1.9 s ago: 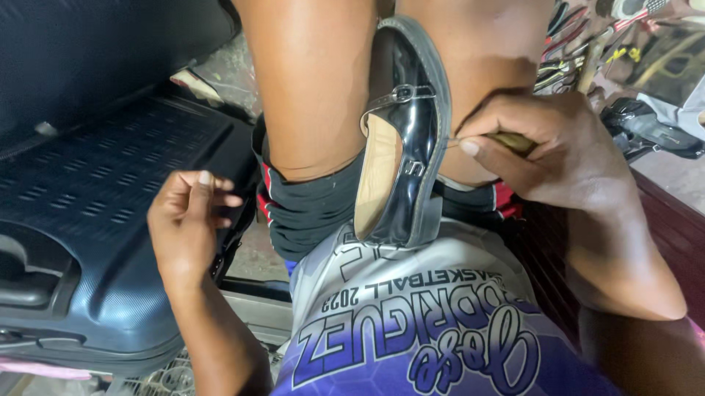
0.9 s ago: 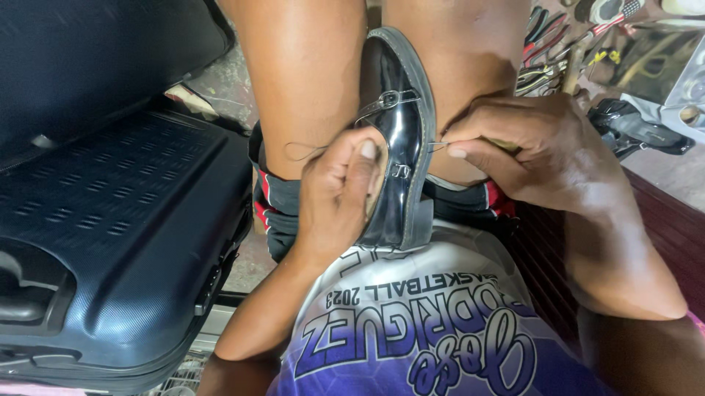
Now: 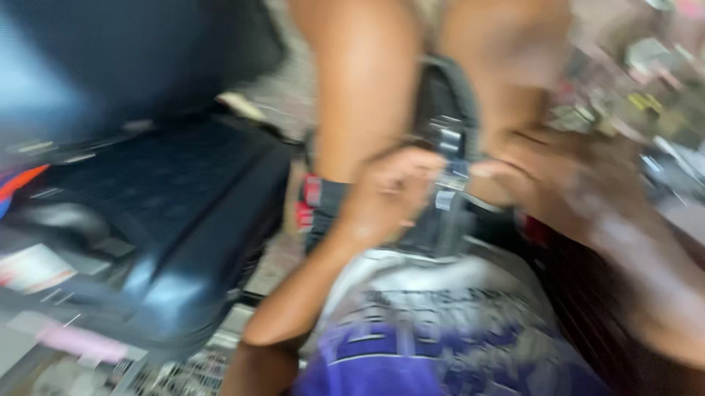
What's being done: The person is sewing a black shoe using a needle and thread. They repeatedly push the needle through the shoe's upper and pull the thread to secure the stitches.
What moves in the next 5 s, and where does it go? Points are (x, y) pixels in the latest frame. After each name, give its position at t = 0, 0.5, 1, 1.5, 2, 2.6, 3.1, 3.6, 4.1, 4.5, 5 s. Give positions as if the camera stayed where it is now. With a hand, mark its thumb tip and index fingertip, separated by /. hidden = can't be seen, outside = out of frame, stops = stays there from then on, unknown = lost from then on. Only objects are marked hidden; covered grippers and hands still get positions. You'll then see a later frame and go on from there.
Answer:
black buckled shoe: (447, 154) (449, 159) (421, 124) (426, 155) (426, 152) (434, 150) (432, 158) (425, 151) (422, 152) (430, 152) (440, 152)
brass-handled sewing awl: hidden hidden hidden (510, 185) (483, 168) (507, 166) (530, 164) (488, 164) (483, 168) (514, 183) (534, 172)
dark sewing thread: (459, 142) (514, 136) (532, 126) hidden hidden (493, 124) (488, 155) (398, 166) (345, 164) (479, 157) (480, 156)
left hand: (428, 169)/(443, 170) (434, 169)/(443, 151) (481, 165)/(490, 143) (441, 168)/(453, 138) (462, 196)/(484, 99) (467, 190)/(478, 77) (378, 152)/(394, 144) (369, 167)/(341, 199) (287, 151)/(273, 186) (403, 172)/(401, 155) (399, 153)/(387, 173)
right hand: (481, 163)/(496, 162) (522, 128)/(531, 144) (535, 135)/(564, 153) (474, 190)/(476, 182) (457, 173)/(458, 164) (673, 110)/(651, 98) (518, 169)/(505, 137) (425, 179)/(459, 117) (420, 179)/(456, 115) (456, 211)/(502, 111) (427, 196)/(472, 112)

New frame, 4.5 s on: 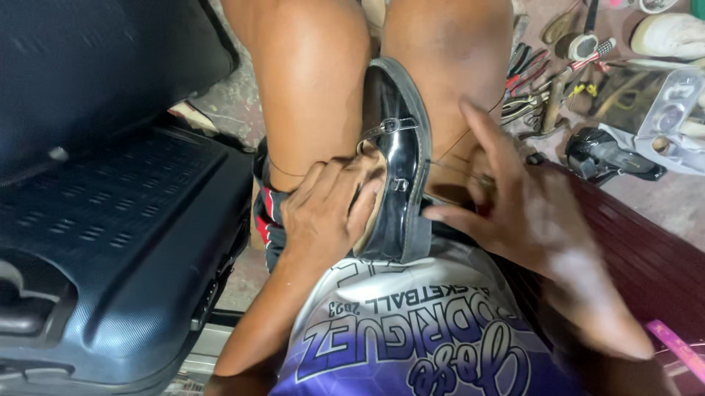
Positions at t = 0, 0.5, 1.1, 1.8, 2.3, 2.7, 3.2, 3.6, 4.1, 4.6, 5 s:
black buckled shoe: (399, 161) (408, 160) (406, 156) (418, 155) (398, 151) (400, 151) (405, 149) (405, 145) (400, 146) stops
brass-handled sewing awl: (483, 183) (501, 172) (529, 155) (508, 150) (507, 184) (456, 164) (453, 160) (454, 156) (482, 154) (481, 150) (485, 154)
dark sewing thread: (446, 161) (447, 160) (458, 163) (307, 165) (457, 130) (461, 124) (299, 174) (296, 173) (343, 183) (283, 172) (370, 178)
left hand: (374, 181)/(369, 165) (367, 162)/(357, 184) (388, 165)/(374, 168) (405, 188)/(395, 167) (406, 186)/(392, 175) (409, 186)/(401, 162) (391, 178)/(404, 155) (396, 172)/(406, 158) (285, 194)/(296, 194) (347, 189)/(346, 164) (320, 176)/(332, 179)
right hand: (429, 215)/(464, 113) (400, 203)/(436, 117) (496, 161)/(492, 175) (547, 122)/(493, 137) (486, 161)/(467, 152) (458, 166)/(438, 147) (481, 159)/(452, 150) (449, 145)/(445, 157) (458, 152)/(450, 153) stops

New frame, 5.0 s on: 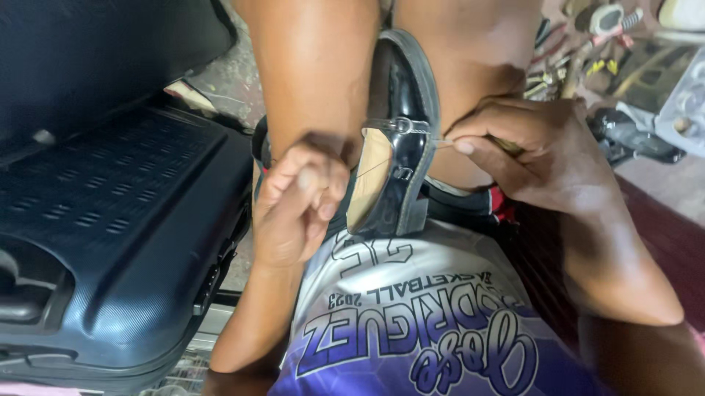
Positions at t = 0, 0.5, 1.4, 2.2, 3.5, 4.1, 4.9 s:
black buckled shoe: (400, 136) (406, 141) (410, 137) (404, 111) (411, 121) (406, 115) (398, 133)
brass-handled sewing awl: (493, 142) (453, 149) (450, 145) hidden hidden hidden (461, 148)
dark sewing thread: (369, 168) (296, 167) (300, 165) (473, 156) (477, 130) (476, 114) (371, 149)
left hand: (317, 167)/(329, 170) (389, 159)/(399, 160) (396, 158)/(397, 160) (469, 185)/(473, 144) (453, 191)/(442, 92) (450, 187)/(435, 90) (337, 157)/(318, 190)
right hand: (459, 138)/(456, 135) (458, 156)/(461, 145) (440, 157)/(472, 143) (490, 177)/(554, 173) (552, 98)/(551, 104) (511, 149)/(494, 139) (401, 168)/(432, 108)

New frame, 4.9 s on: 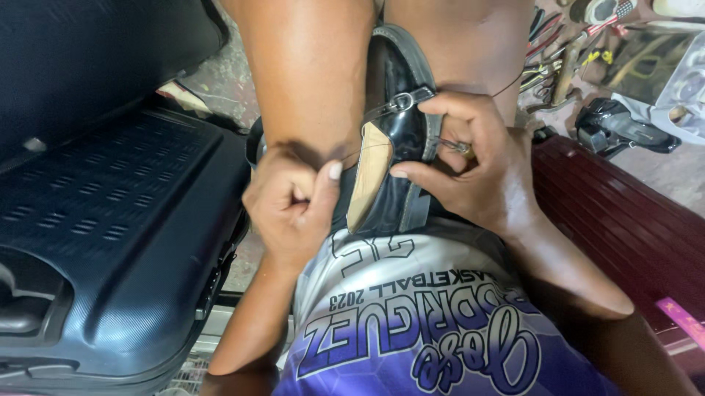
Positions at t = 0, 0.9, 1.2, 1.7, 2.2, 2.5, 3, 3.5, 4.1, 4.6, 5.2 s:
brass-handled sewing awl: (460, 147) (466, 148) (468, 151) (472, 155) (453, 158) (493, 127) (451, 143) (450, 134) (457, 139) (488, 136) (496, 135)
dark sewing thread: (369, 148) (317, 168) (309, 152) (443, 151) (489, 89) (373, 151) (483, 107) (491, 99) (380, 138) (292, 169) (269, 158)
left hand: (333, 157)/(314, 192) (252, 169)/(243, 174) (384, 166)/(372, 149) (359, 170)/(332, 198) (388, 169)/(365, 179) (387, 179)/(380, 163) (413, 172)/(392, 162) (416, 174)/(401, 158) (399, 178)/(396, 160) (252, 178)/(239, 152) (352, 149)/(372, 163)
right hand: (399, 168)/(432, 107) (403, 163)/(443, 101) (458, 205)/(479, 109) (454, 158)/(470, 164) (421, 149)/(437, 161) (487, 129)/(475, 159) (488, 148)/(464, 132) (491, 139)/(463, 128) (442, 124)/(453, 134) (464, 141)/(463, 135) (462, 134)/(456, 130)

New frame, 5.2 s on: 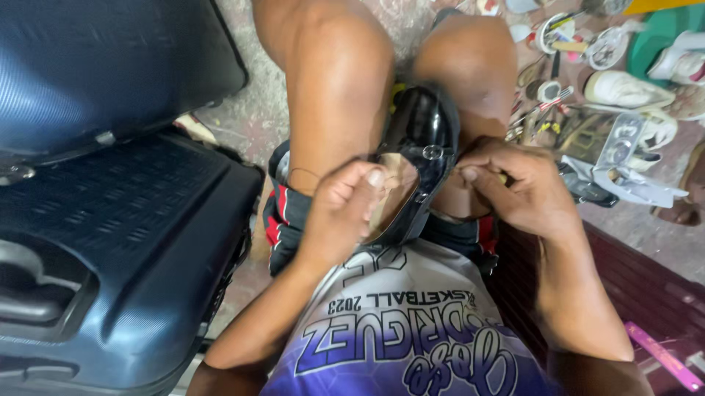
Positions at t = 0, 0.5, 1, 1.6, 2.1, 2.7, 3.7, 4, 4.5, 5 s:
black buckled shoe: (416, 165) (418, 172) (415, 166) (433, 161) (444, 142) (442, 145) (440, 159) (421, 163) (416, 161) (406, 165)
brass-handled sewing awl: (496, 174) (463, 179) (460, 171) (489, 190) (515, 205) (469, 189) (521, 185) (480, 191) (477, 184) (466, 183)
dark sewing thread: (304, 173) (318, 183) (322, 180) (481, 168) (497, 151) (370, 185) (491, 174) (464, 177) (330, 184) (339, 193)
left hand: (377, 173)/(393, 186) (409, 185)/(414, 192) (410, 185)/(413, 191) (419, 195)/(410, 183) (467, 188)/(485, 173) (466, 206)/(512, 136) (399, 191)/(417, 174) (391, 203)/(384, 187) (397, 197)/(394, 176) (280, 190)/(257, 221)
right hand: (468, 171)/(463, 167) (465, 181)/(467, 174) (454, 181)/(473, 171) (502, 181)/(553, 198) (466, 210)/(483, 172) (461, 199)/(469, 184) (510, 186)/(497, 158) (427, 212)/(461, 157) (420, 191)/(460, 152) (414, 185)/(452, 151)

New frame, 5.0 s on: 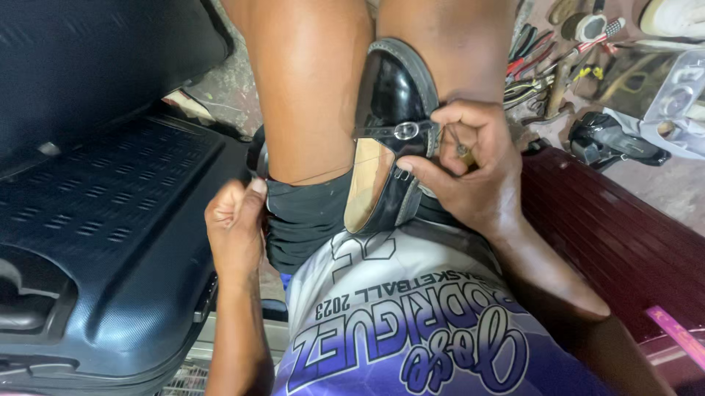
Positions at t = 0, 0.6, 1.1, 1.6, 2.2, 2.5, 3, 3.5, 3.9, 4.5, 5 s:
black buckled shoe: (392, 136) (408, 135) (392, 142) (406, 135) (426, 145) (441, 141) (427, 149) (410, 140) (408, 135) (409, 132) (412, 137)
brass-handled sewing awl: (464, 152) (519, 169) (463, 145) (491, 137) (500, 141) (504, 143) (512, 147) (493, 144) (487, 138) (562, 141) (489, 143)
dark sewing thread: (322, 174) (308, 119) (311, 136) (290, 130) (473, 144) (481, 146) (386, 175) (322, 144) (306, 141) (479, 142) (513, 89)
left hand: (261, 175)/(241, 210) (402, 155)/(373, 169) (201, 154)/(207, 175) (345, 177)/(319, 185) (416, 172)/(404, 164) (396, 164)/(381, 179) (360, 176)/(350, 182) (393, 168)/(384, 155) (377, 155)/(365, 182) (406, 160)/(394, 158) (407, 165)/(396, 180)
right hand: (405, 158)/(444, 114) (444, 190)/(513, 99) (401, 170)/(453, 88) (419, 162)/(470, 103) (433, 176)/(479, 108) (441, 170)/(488, 107) (437, 173)/(484, 114) (418, 161)/(467, 105) (416, 157)/(466, 100) (510, 142)/(519, 149) (451, 135)/(466, 145)

